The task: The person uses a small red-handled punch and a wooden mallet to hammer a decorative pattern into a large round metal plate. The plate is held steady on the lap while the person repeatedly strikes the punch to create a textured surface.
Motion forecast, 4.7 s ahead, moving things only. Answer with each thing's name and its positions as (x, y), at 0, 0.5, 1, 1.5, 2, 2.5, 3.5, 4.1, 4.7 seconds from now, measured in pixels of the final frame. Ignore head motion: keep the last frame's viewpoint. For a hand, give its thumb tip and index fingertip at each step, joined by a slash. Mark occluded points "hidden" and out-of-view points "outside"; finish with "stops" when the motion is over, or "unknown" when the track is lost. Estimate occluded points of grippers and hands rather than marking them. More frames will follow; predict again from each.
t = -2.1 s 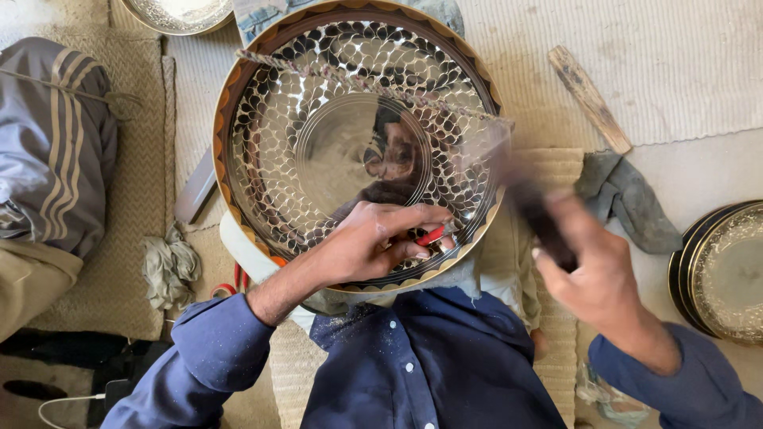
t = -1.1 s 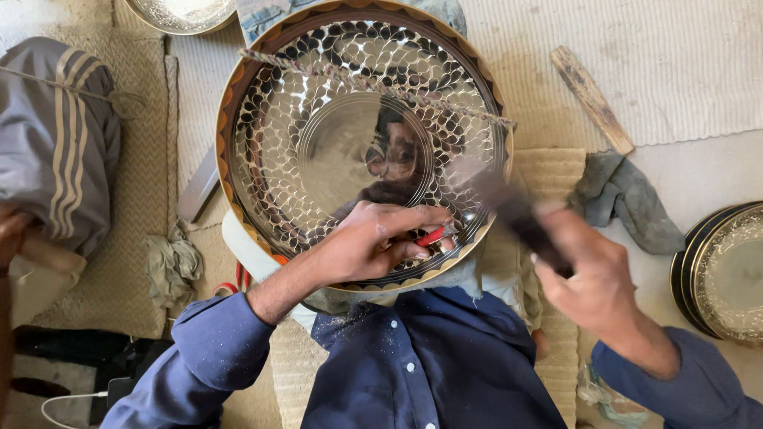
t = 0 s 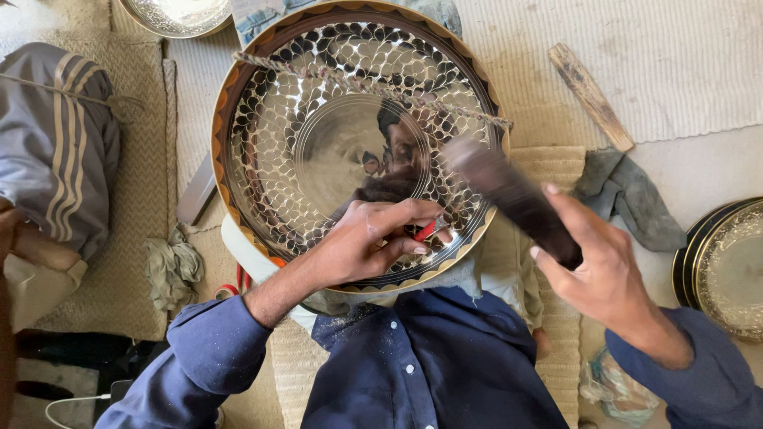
small red-handled punch: (427, 230) (425, 233) (427, 223) (427, 222) (428, 225) (426, 224) (423, 227) (425, 226) (382, 215)
dark wooden mallet stick: (525, 209) (518, 228) (645, 167) (539, 194) (506, 208) (532, 187) (504, 214) (539, 186) (559, 204)
left hand: (410, 243)/(440, 209) (415, 246)/(439, 211) (423, 241)/(436, 201) (420, 238)/(435, 199) (416, 238)/(441, 205) (418, 241)/(437, 203) (419, 244)/(437, 209) (422, 247)/(431, 213) (402, 237)/(397, 200)
right hand: (534, 252)/(548, 184) (552, 252)/(527, 205) (561, 242)/(647, 167) (539, 239)/(560, 168) (536, 241)/(528, 186) (534, 239)/(548, 161) (548, 234)/(518, 191) (536, 243)/(553, 169) (532, 238)/(581, 183)

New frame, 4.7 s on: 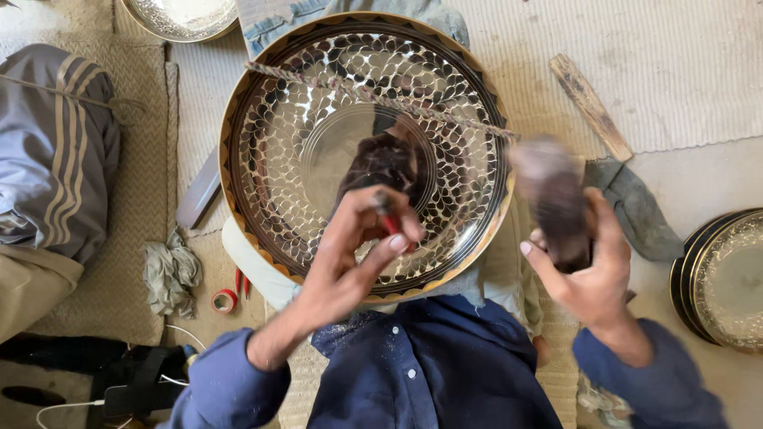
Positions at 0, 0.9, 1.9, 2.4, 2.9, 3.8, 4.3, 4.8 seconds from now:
small red-handled punch: (389, 219) hidden (399, 156) (379, 160) (376, 162) (385, 156) (391, 161) (386, 155)
dark wooden mallet stick: (560, 212) (566, 131) (654, 98) (590, 46) (519, 28) (464, 74) (490, 80) (477, 67)
left hand: (408, 242)/(404, 205) (471, 413)/(487, 392) (422, 167)/(396, 136) (407, 162)/(361, 142) (401, 166)/(359, 147) (405, 162)/(368, 145) (401, 161)/(367, 143) (401, 162)/(368, 138)
right hand: (532, 245)/(582, 193) (510, 218)/(513, 193) (556, 194)/(594, 161) (557, 157)/(577, 83) (532, 138)/outside (549, 87)/(429, 53) (575, 76)/(437, 51) (556, 104)/(444, 46)

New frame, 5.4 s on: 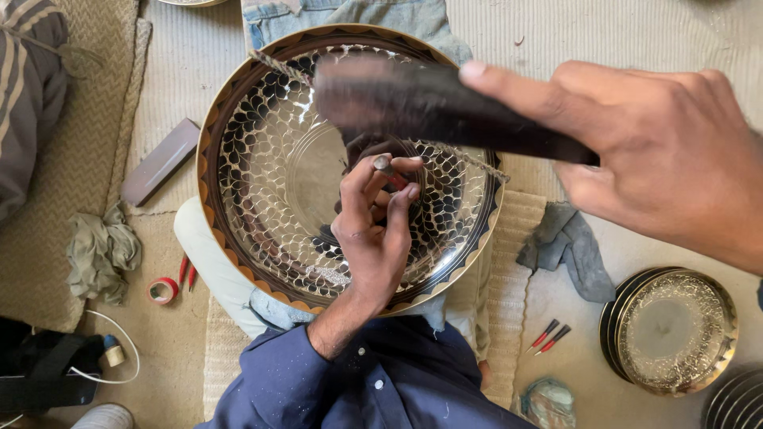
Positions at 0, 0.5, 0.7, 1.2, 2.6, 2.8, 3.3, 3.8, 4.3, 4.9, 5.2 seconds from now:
small red-handled punch: (393, 175) (399, 184) (399, 184) (397, 181) (401, 188) (401, 188) (404, 187) (404, 194) (408, 195) stops
dark wooden mallet stick: (501, 114) (524, 137) (524, 138) (512, 131) (534, 148) (535, 151) (509, 129) (545, 161) (511, 138) (512, 142) (550, 175)
left hand: (404, 184)/(383, 157) (404, 185)/(386, 165) (410, 187)/(388, 167) (408, 191)/(389, 161) (410, 198)/(394, 165) (409, 196)/(394, 168) (408, 203)/(398, 172) (409, 203)/(400, 177) (414, 209)/(407, 178) stops
right hand: (551, 149)/(473, 67) (583, 136)/(470, 106) (578, 132)/(467, 108) (548, 157)/(485, 85) (572, 157)/(484, 102) (573, 164)/(484, 101) (562, 170)/(507, 82) (576, 177)/(489, 121) (562, 188)/(517, 92) (559, 192)/(523, 98) (582, 189)/(500, 141)

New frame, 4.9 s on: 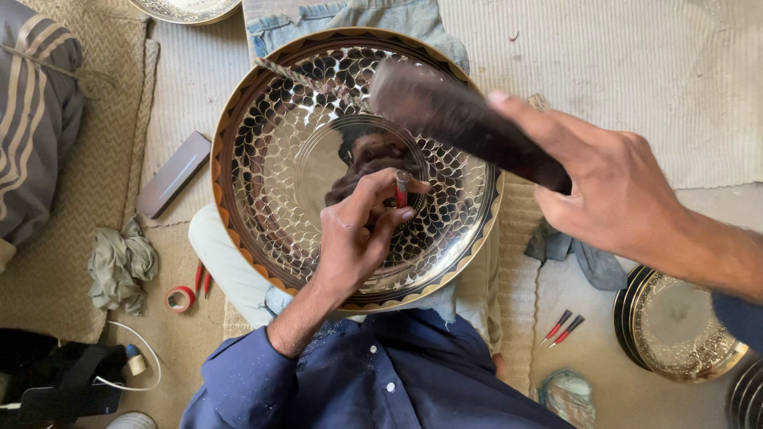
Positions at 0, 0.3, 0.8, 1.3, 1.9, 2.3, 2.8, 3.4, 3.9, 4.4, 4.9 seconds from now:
small red-handled punch: (402, 193) (400, 197) (402, 197) (400, 200) (403, 198) (402, 201) (402, 203) (400, 205) (404, 205) (402, 210) (405, 213)
dark wooden mallet stick: (495, 133) (536, 164) (500, 150) (530, 170) (510, 154) (510, 160) (530, 184) (533, 192) (513, 176) (503, 185) (503, 200)
left hand: (406, 205)/(401, 174) (405, 209)/(402, 178) (402, 210)/(399, 181) (405, 213)/(398, 189) (397, 214)/(398, 182) (396, 215)/(400, 183) (399, 216)/(405, 184) (396, 222)/(407, 188) (396, 224)/(408, 188) (394, 224)/(410, 194) (398, 231)/(410, 196)
right hand: (544, 180)/(500, 90) (568, 176)/(484, 134) (553, 186)/(509, 111) (563, 169)/(493, 141) (549, 186)/(526, 125) (547, 192)/(526, 133) (557, 191)/(506, 151) (555, 203)/(503, 158) (540, 219)/(534, 140) (541, 216)/(516, 154) (537, 229)/(522, 160)

